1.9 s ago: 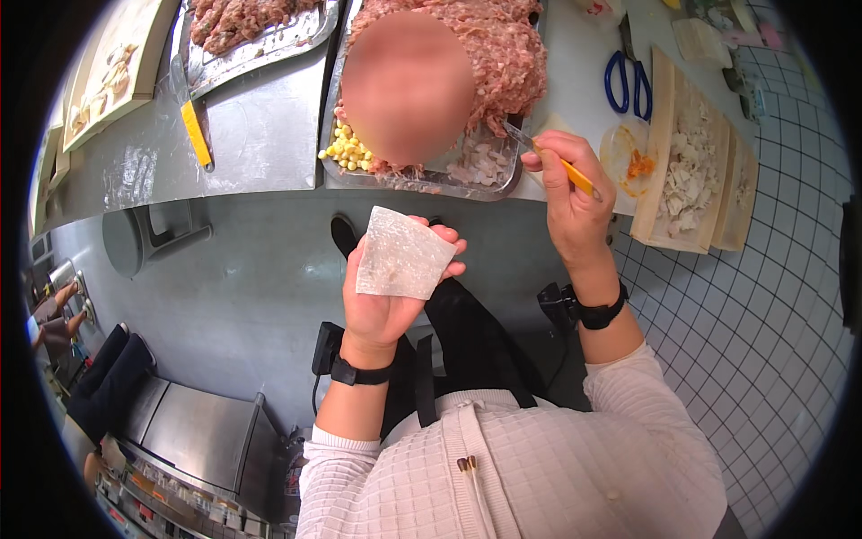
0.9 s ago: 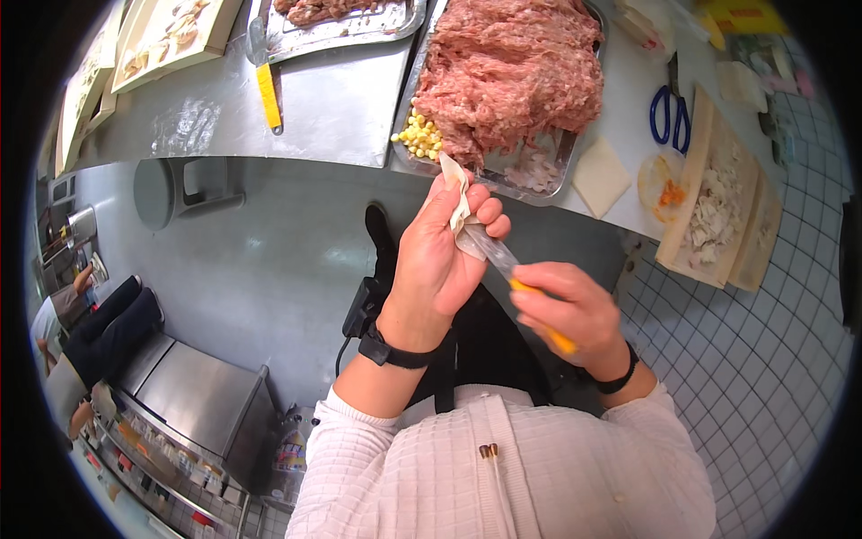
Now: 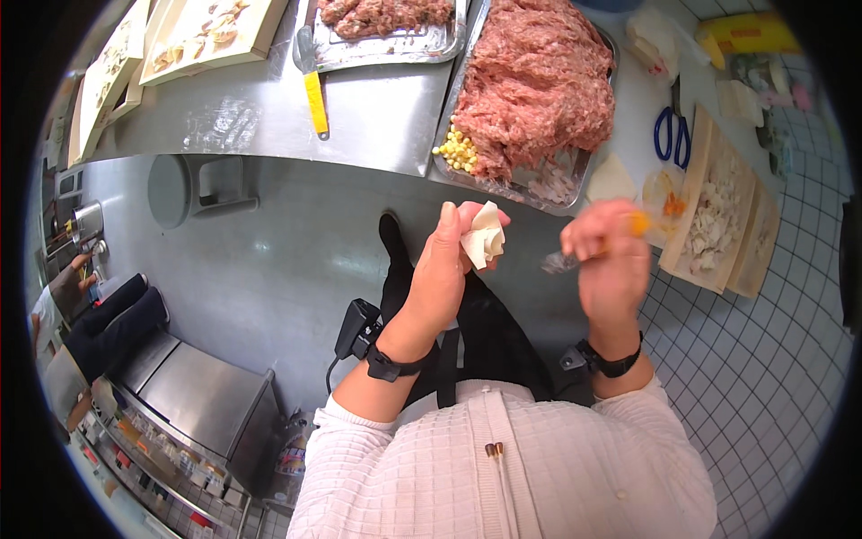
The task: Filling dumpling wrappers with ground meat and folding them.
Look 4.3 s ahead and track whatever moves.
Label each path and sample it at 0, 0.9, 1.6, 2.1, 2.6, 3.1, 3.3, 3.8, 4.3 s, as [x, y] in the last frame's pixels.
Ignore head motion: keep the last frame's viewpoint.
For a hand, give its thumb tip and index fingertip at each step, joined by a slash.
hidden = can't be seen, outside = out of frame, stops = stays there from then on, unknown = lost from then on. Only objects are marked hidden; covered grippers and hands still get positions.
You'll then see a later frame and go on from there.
yellow-handled metal spatula: [599, 243] [313, 129] [628, 181] [633, 205] [610, 254] [596, 199] [582, 198] [564, 184] [597, 191]
square dumpling wrapper: [483, 236] [257, 126] hidden hidden hidden hidden hidden hidden hidden
square dumpling wrapper: [610, 181] [610, 181] [610, 181] [610, 181] [573, 238] [507, 257] [500, 257] [490, 258] [486, 256]
left hand: [445, 201]/[504, 229] [252, 178]/[307, 152] [434, 224]/[436, 223] [550, 238]/[553, 238] [554, 189]/[601, 206] [487, 222]/[529, 215] [479, 224]/[520, 215] [465, 228]/[506, 218] [460, 233]/[496, 219]
right hand: [609, 227]/[583, 221] [279, 136]/[278, 113] [609, 169]/[614, 167] [616, 200]/[617, 195] [602, 243]/[600, 239] [590, 206]/[598, 188] [574, 200]/[579, 182] [578, 184]/[564, 178] [623, 188]/[603, 180]

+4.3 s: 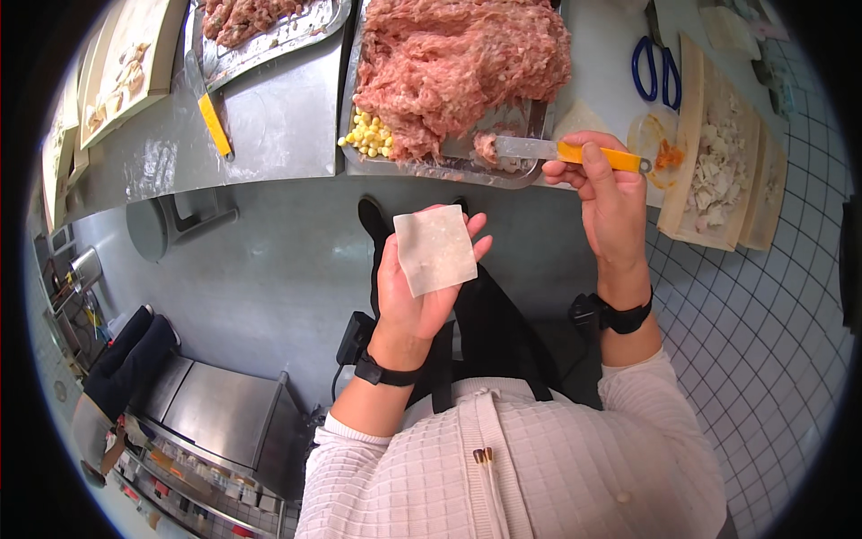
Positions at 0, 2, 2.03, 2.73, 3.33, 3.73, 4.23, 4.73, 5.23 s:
yellow-handled metal spatula: [560, 151] [466, 298] [465, 301] [462, 301] [332, 267] [153, 161] [525, 75] [565, 145] [609, 205]
square dumpling wrapper: [435, 249] [439, 231] [437, 232] [418, 276] [328, 265] [164, 168] hidden hidden hidden
square dumpling wrapper: [582, 124] [582, 124] [582, 124] [582, 124] [582, 124] [582, 124] [582, 124] [582, 124] [553, 198]
left hand: [400, 228]/[440, 204] [408, 203]/[444, 200] [408, 202]/[438, 199] [373, 252]/[415, 267] [229, 270]/[320, 225] [141, 252]/[189, 192] [270, 207]/[293, 202] [479, 224]/[496, 218] [524, 171]/[570, 163]
right hand: [594, 144]/[566, 136] [475, 321]/[466, 309] [475, 326]/[466, 313] [515, 295]/[488, 292] [303, 291]/[307, 271] [142, 204]/[142, 178] [467, 61]/[468, 59] [567, 148]/[576, 143] [580, 214]/[579, 206]

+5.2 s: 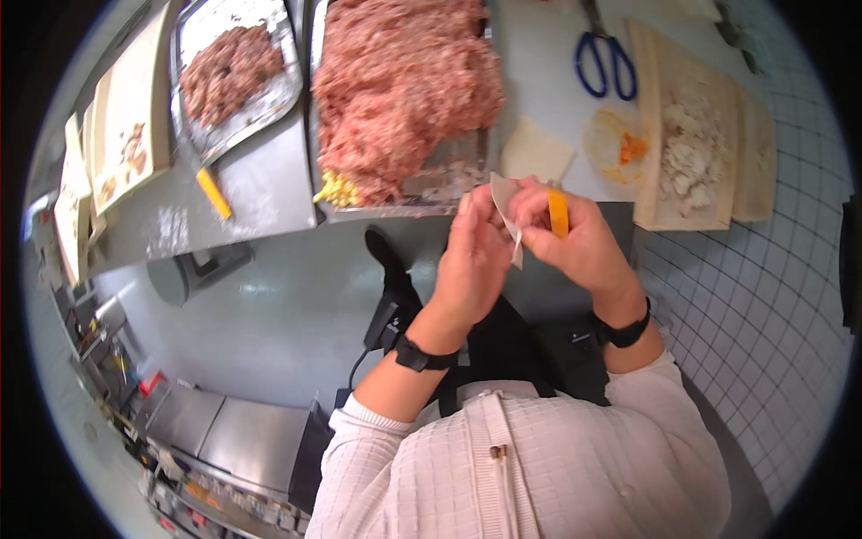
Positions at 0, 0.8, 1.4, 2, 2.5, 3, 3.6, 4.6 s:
yellow-handled metal spatula: [556, 214] [457, 211] [493, 168] [469, 172] [441, 297] [479, 273] [468, 255] [550, 161]
square dumpling wrapper: [506, 216] [405, 274] [403, 269] [401, 260] [392, 246] [420, 256] [445, 259] [106, 238]
left hand: [466, 200]/[515, 181] [374, 264]/[411, 233] [369, 260]/[404, 232] [367, 252]/[402, 224] [369, 225]/[383, 220] [389, 238]/[420, 247] [381, 253]/[454, 243] [104, 250]/[110, 235]
right hand: [529, 228]/[527, 221] [455, 216]/[445, 199] [512, 153]/[492, 152] [491, 150]/[473, 160] [457, 319]/[442, 304] [486, 275]/[473, 270] [434, 289]/[441, 246] [533, 159]/[539, 148]

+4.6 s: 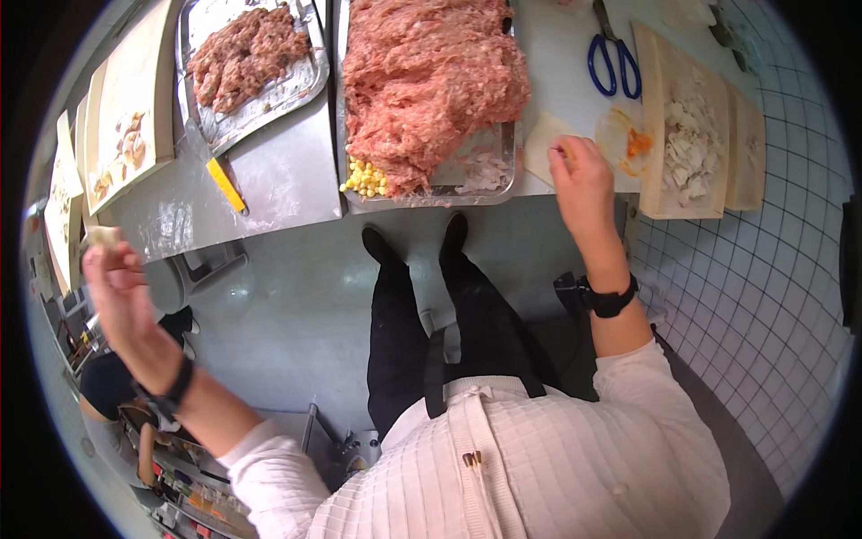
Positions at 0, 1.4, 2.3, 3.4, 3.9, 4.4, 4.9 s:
yellow-handled metal spatula: [566, 154] [599, 209] [496, 178] [494, 165] [472, 282] [520, 266] [509, 249]
square dumpling wrapper: [544, 146] [502, 242] [429, 269] [423, 260] [425, 237] [440, 244] [469, 252]
left hand: [100, 252]/[106, 236] [457, 218]/[513, 199] [390, 256]/[433, 226] [390, 247]/[425, 220] [395, 217]/[417, 205] [414, 222]/[447, 226] [412, 241]/[486, 235]
right hand: [550, 152]/[555, 141] [566, 214]/[553, 216] [490, 187]/[481, 171] [510, 149]/[492, 152] [484, 295]/[472, 280] [523, 270]/[515, 263] [483, 287]/[487, 232]

